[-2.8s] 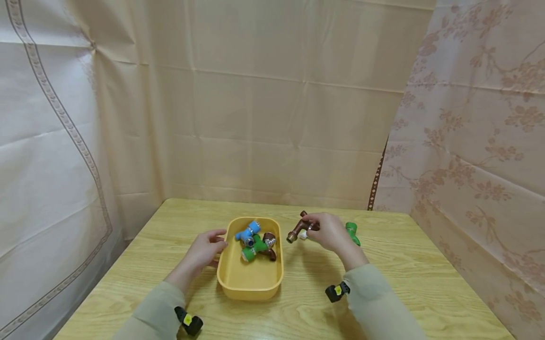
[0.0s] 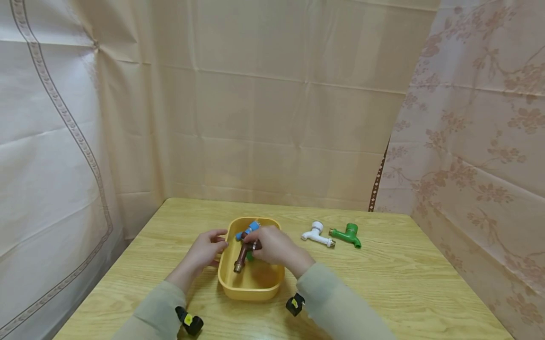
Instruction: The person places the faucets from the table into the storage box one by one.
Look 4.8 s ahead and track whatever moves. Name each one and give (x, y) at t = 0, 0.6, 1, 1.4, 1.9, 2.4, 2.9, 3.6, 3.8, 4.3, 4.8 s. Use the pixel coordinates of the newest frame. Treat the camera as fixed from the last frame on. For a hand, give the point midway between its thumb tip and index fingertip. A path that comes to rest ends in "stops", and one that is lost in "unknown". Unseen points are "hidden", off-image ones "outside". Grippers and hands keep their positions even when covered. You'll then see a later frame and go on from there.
brown faucet: (245, 250) (241, 254) (239, 257) (238, 259) (242, 269) stops
right hand: (249, 248) (246, 253) (243, 255) (241, 257) (241, 255) (245, 252) (253, 239) (268, 225) (273, 221) (285, 213) (297, 212)

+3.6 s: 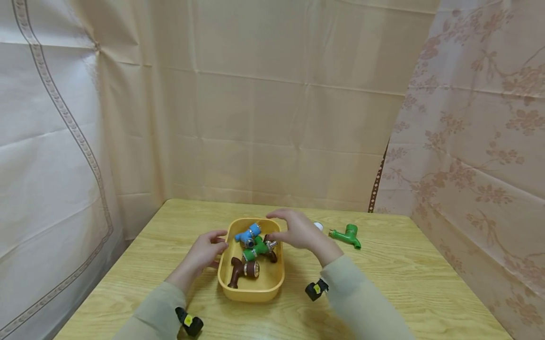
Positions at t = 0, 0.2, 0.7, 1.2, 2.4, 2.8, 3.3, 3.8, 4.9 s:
right hand: (268, 226) (272, 221) (285, 214) (297, 213) (316, 223) (318, 227) (321, 232) (323, 237) (321, 240)

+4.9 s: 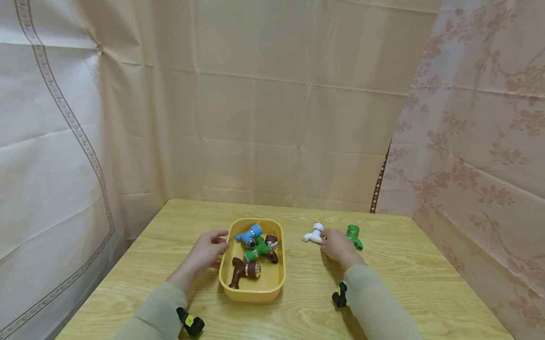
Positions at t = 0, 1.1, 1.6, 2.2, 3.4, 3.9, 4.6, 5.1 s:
white faucet: (317, 236) (317, 235) (318, 234) (318, 225) (309, 214) (300, 216) (284, 221) (275, 224)
right hand: (322, 241) (322, 242) (323, 241) (322, 233) (315, 223) (307, 224) (293, 228) (284, 229)

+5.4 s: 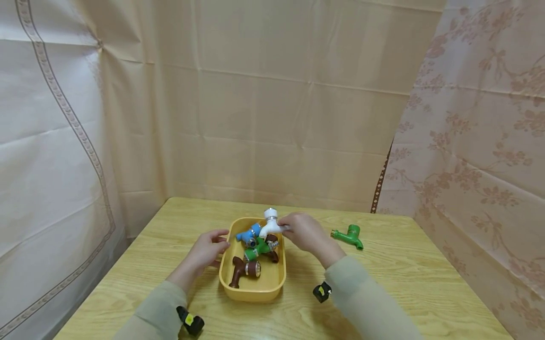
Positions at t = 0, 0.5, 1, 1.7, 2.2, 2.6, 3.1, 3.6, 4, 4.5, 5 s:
white faucet: (272, 226) (259, 233) (252, 242) (245, 252) (243, 256) stops
right hand: (280, 230) (269, 237) (261, 244) (255, 254) (253, 257) (251, 255) (255, 249) (267, 237) (281, 225) (297, 213) (308, 208)

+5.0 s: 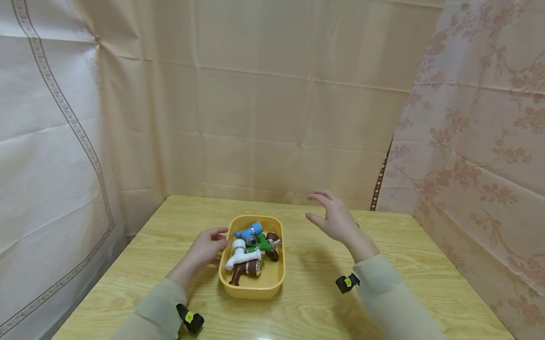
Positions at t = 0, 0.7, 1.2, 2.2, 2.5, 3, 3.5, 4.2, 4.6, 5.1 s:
green faucet: (357, 226) (357, 226) (357, 226) (357, 226) (357, 226) (353, 234) (352, 235) (350, 236) stops
right hand: (307, 205) (326, 205) (336, 209) (348, 223) (349, 227) (349, 231) stops

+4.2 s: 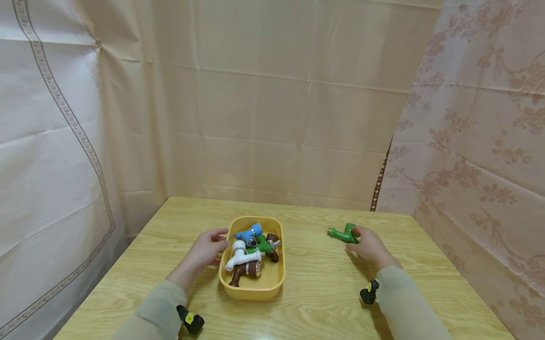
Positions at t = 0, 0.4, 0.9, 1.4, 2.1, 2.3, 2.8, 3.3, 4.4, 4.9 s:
green faucet: (347, 236) (347, 236) (346, 237) (343, 238) (341, 239) (341, 239) (341, 240) (341, 238) (339, 223) (335, 223)
right hand: (349, 237) (348, 234) (346, 235) (343, 235) (341, 238) (341, 238) (341, 239) (341, 236) (338, 222) (334, 221)

